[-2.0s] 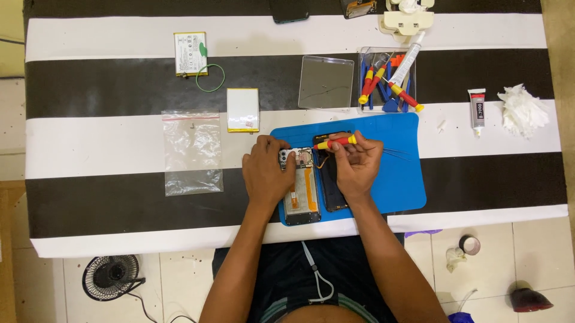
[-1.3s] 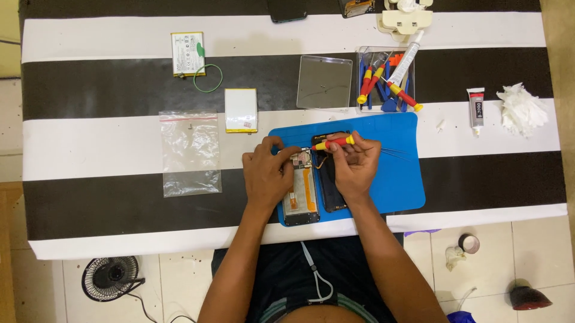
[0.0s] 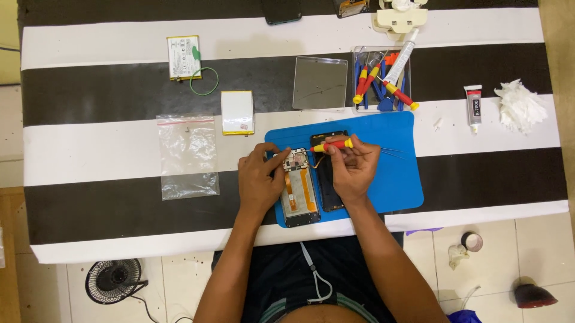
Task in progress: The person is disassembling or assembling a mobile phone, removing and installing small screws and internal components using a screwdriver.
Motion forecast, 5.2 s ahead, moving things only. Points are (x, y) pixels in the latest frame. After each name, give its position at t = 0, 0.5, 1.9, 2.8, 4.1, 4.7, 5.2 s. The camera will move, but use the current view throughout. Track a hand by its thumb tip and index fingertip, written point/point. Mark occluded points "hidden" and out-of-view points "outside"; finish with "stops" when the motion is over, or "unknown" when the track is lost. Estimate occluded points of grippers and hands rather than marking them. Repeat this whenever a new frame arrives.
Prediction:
red and yellow precision screwdriver: (329, 146) (325, 143) (326, 143) (327, 142) (296, 148) (291, 144) (300, 141)
right hand: (332, 147)/(352, 136) (329, 143)/(347, 131) (331, 141)/(349, 130) (333, 139)/(351, 128) (304, 149)/(292, 142) (299, 147)/(287, 145) (295, 149)/(298, 137)

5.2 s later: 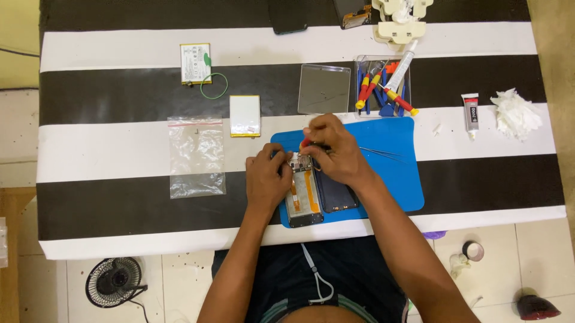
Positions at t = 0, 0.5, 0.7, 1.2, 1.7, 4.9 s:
red and yellow precision screwdriver: (306, 142) (300, 146) (298, 143) (298, 145) (297, 145) (427, 164)
right hand: (301, 150)/(304, 137) (297, 144)/(295, 135) (291, 142)/(285, 130) (298, 144)/(291, 135) (294, 146)/(292, 137) (449, 163)/(450, 166)

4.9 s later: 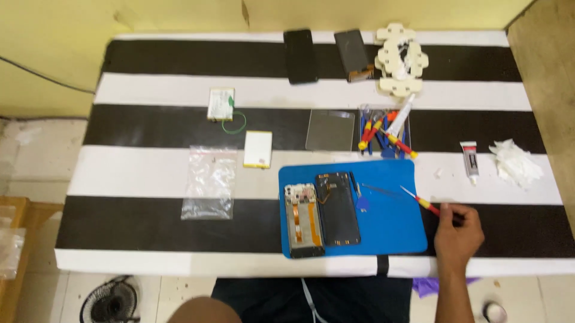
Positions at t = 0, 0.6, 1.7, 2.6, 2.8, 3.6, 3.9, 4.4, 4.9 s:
red and yellow precision screwdriver: (426, 205) (424, 206) (427, 206) (437, 212) (449, 211) (437, 215) (434, 217) (429, 216) (427, 216)
left hand: (336, 27)/outside (308, 279)/(326, 268) (289, 195)/(290, 183) (286, 193)/(288, 184) stops
right hand: (447, 204)/(448, 207) (441, 207)/(442, 208) (429, 211)/(433, 207) (438, 215)/(445, 212) (459, 216)/(461, 215) (448, 209)/(468, 208) (446, 209)/(464, 209) (439, 206)/(456, 203) (435, 206)/(454, 204)

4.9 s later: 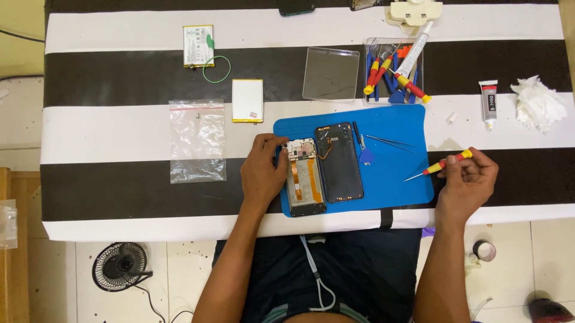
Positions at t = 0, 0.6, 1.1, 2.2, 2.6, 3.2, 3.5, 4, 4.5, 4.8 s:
red and yellow precision screwdriver: (440, 166) (440, 165) (439, 166) (426, 157) stops
left hand: (283, 150)/(286, 139) (285, 156)/(287, 144) (398, 303)/(407, 280) (324, 197)/(319, 172) (333, 199)/(315, 164) (328, 186)/(306, 152) (317, 178)/(310, 152) (328, 177)/(308, 141) (314, 165)/(309, 136) (301, 161)/(309, 136)
right hand: (451, 155)/(472, 151) (452, 155)/(472, 151) (452, 153)/(471, 148) (294, 217)/(295, 195) (291, 222)/(295, 220) (288, 216)/(293, 194) (291, 214)/(296, 186) (296, 210)/(297, 190) (290, 200)/(293, 180) (293, 194)/(295, 182)

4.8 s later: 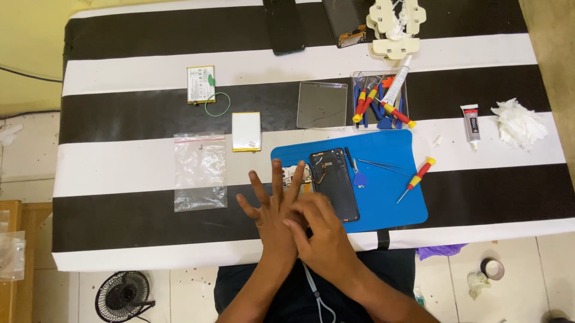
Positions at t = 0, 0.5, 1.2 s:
left hand: (296, 187)/(301, 164) (301, 149)/(298, 125) (291, 124)/(291, 117)
right hand: (288, 220)/(289, 208) (347, 123)/(364, 97) (359, 118)/(365, 115)

